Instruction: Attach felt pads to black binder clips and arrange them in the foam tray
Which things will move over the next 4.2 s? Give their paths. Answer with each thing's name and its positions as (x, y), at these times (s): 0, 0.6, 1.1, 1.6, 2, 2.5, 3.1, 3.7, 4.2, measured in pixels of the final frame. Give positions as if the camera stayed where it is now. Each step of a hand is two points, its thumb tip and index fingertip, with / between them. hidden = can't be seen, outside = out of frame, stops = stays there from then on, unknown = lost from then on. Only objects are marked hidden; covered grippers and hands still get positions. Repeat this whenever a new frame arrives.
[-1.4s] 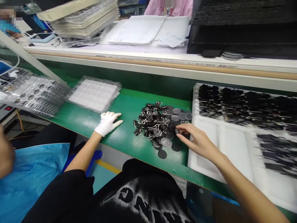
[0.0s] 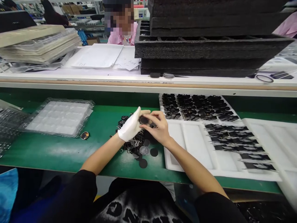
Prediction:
round black felt pad: (144, 120) (146, 118) (151, 118) (165, 111) (168, 112) (153, 125) (155, 124) (155, 118) (159, 115)
left hand: (142, 107)/(153, 113) (149, 119)/(147, 109) (153, 123)/(151, 112) (159, 129)/(156, 125) (160, 125)/(151, 125) (145, 120)/(141, 121) (144, 126)/(134, 128) (146, 125)/(136, 128) (146, 136)/(139, 132)
right hand: (142, 125)/(144, 115) (147, 123)/(148, 117) (152, 120)/(151, 114) (164, 112)/(164, 108) (167, 113)/(167, 109) (153, 127)/(151, 121) (155, 125)/(154, 120) (154, 119)/(155, 114) (157, 115)/(157, 114)

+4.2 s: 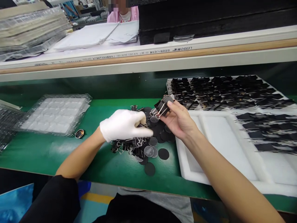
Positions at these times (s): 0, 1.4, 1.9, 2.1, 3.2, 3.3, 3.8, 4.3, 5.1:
round black felt pad: (168, 101) (159, 112) (163, 115) (163, 116) (234, 135) (276, 145) outside outside hidden
black binder clip: (161, 108) (167, 115) (169, 115) (169, 117) (245, 137) (296, 148) outside outside hidden
black binder clip: (143, 126) (144, 109) (153, 116) (154, 115) (217, 135) (254, 144) (279, 155) (293, 160) hidden
left hand: (151, 132)/(141, 127) (141, 111)/(128, 116) (148, 119)/(135, 123) (149, 119)/(137, 123) (149, 122)/(152, 115) (150, 123)/(151, 116) (150, 126)/(152, 120) (136, 120)/(140, 111) (81, 141)/(77, 135)
right hand: (166, 102)/(165, 101) (155, 113)/(153, 110) (158, 119)/(156, 115) (157, 120)/(155, 115) (226, 137)/(222, 132) (268, 148)/(263, 142) (291, 158)/(286, 151) (296, 165)/(295, 147) (158, 156)/(162, 153)

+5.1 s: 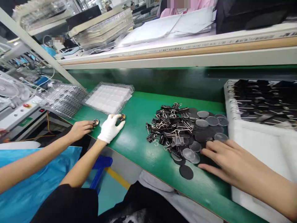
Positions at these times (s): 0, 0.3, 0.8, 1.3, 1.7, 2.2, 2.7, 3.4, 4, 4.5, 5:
round watch case: (122, 117) (128, 118) (146, 118) (177, 119) (223, 121) (216, 123) (220, 127) (218, 132) (239, 116) (245, 115) (239, 119)
round black felt pad: hidden hidden (206, 121) (206, 119) (221, 120) (213, 123) (216, 127) (215, 133) (235, 116) (240, 115) (236, 119)
black binder clip: hidden hidden hidden hidden hidden (193, 127) (214, 112) (205, 125) (215, 118) (224, 119) (235, 130)
left hand: (123, 122)/(120, 116) (127, 120)/(126, 121) (198, 126)/(190, 124) (201, 125)/(193, 124) (198, 127)/(187, 121) (186, 131)/(176, 129) (204, 109)/(190, 115) (199, 132)/(178, 123) (200, 125)/(181, 124) (201, 116)/(184, 122) (183, 127)/(179, 122)

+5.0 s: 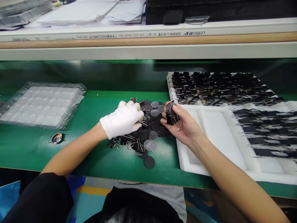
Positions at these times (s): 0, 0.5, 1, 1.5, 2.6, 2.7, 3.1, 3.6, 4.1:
round watch case: (170, 110) (157, 124) (161, 121) (164, 117) (117, 103) (116, 103) (115, 104) hidden hidden
round black felt pad: (171, 108) (158, 124) (159, 130) (165, 116) (116, 102) (116, 103) (115, 104) (113, 101) (116, 97)
black binder clip: (172, 118) (166, 131) (169, 127) (172, 124) (121, 99) (121, 99) (120, 102) (118, 98) (122, 96)
black binder clip: (141, 121) (146, 108) (150, 122) (134, 95) (112, 107) (112, 108) (113, 107) (108, 104) (113, 98)
left hand: (140, 123)/(136, 119) (146, 100)/(139, 111) (150, 128)/(133, 126) (130, 95)/(123, 107) (105, 88)/(105, 93) (105, 88)/(105, 92) (105, 89)/(106, 93) (90, 85)/(104, 91) (103, 87)/(111, 100)
right hand: (171, 105)/(167, 104) (156, 125)/(153, 118) (153, 139)/(148, 130) (162, 117)/(161, 110) (119, 106)/(116, 102) (119, 107)/(116, 103) (116, 110)/(113, 103) (112, 105)/(112, 98) (111, 102)/(118, 101)

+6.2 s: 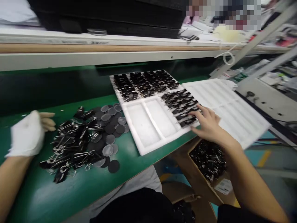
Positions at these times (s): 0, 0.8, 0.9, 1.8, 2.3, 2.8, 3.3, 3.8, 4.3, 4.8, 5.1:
round watch case: hidden outside outside (95, 126) (104, 114) (105, 120) (105, 122) (113, 106) (114, 110) (112, 114) (120, 100)
round black felt pad: hidden (119, 134) (114, 135) (92, 123) (103, 113) (103, 119) (103, 121) (111, 104) (112, 109) (110, 113) (118, 98)
black binder clip: hidden hidden hidden hidden hidden (95, 118) (97, 122) (97, 116) (106, 121) (106, 121) (116, 107)
left hand: (38, 110)/(52, 116) outside outside (99, 125)/(98, 105) (89, 128)/(85, 131) (89, 121)/(76, 135) (104, 133)/(77, 136) (99, 127)/(81, 134) (104, 132)/(88, 138) (103, 131)/(91, 136) (89, 124)/(81, 124)
right hand: (190, 124)/(187, 116) (119, 141)/(114, 136) (115, 141)/(111, 136) (89, 121)/(93, 119) (99, 110)/(104, 112) (100, 121)/(102, 117) (100, 123)/(102, 119) (107, 109)/(109, 103) (108, 115)/(111, 109) (106, 119)/(108, 112) (111, 99)/(112, 97)

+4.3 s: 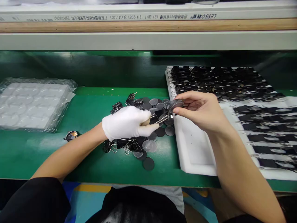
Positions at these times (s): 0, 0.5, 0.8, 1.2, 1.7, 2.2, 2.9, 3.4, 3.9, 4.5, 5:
round watch case: (175, 107) (172, 110) (189, 96) (163, 113) (164, 117) (169, 113) (174, 114) (163, 111) (172, 118) (230, 106) hidden
round black felt pad: (176, 105) (173, 109) (190, 94) (164, 112) (164, 116) (170, 113) (175, 113) (163, 110) (173, 117) (230, 106) hidden
black binder clip: (162, 115) (161, 115) (181, 104) (169, 122) (173, 118) (179, 114) (182, 114) (173, 111) (182, 118) (240, 107) hidden
black binder clip: hidden hidden hidden hidden (153, 109) (154, 104) (164, 115) (153, 111) (163, 120) (217, 107) hidden
left hand: (155, 126)/(140, 126) (156, 125)/(141, 124) (142, 111)/(133, 108) (141, 106)/(139, 109) (149, 103)/(141, 113) (150, 111)/(132, 115) (159, 125)/(142, 123) (156, 104)/(149, 115) (158, 119)/(158, 110) (157, 126)/(156, 118) (111, 89)/(121, 82)
right hand: (171, 111)/(173, 103) (167, 114)/(169, 106) (185, 92)/(178, 90) (159, 115)/(159, 110) (159, 122)/(157, 115) (165, 118)/(164, 112) (168, 118)/(166, 112) (163, 126)/(167, 92) (171, 122)/(166, 115) (222, 109)/(219, 105) (183, 120)/(179, 114)

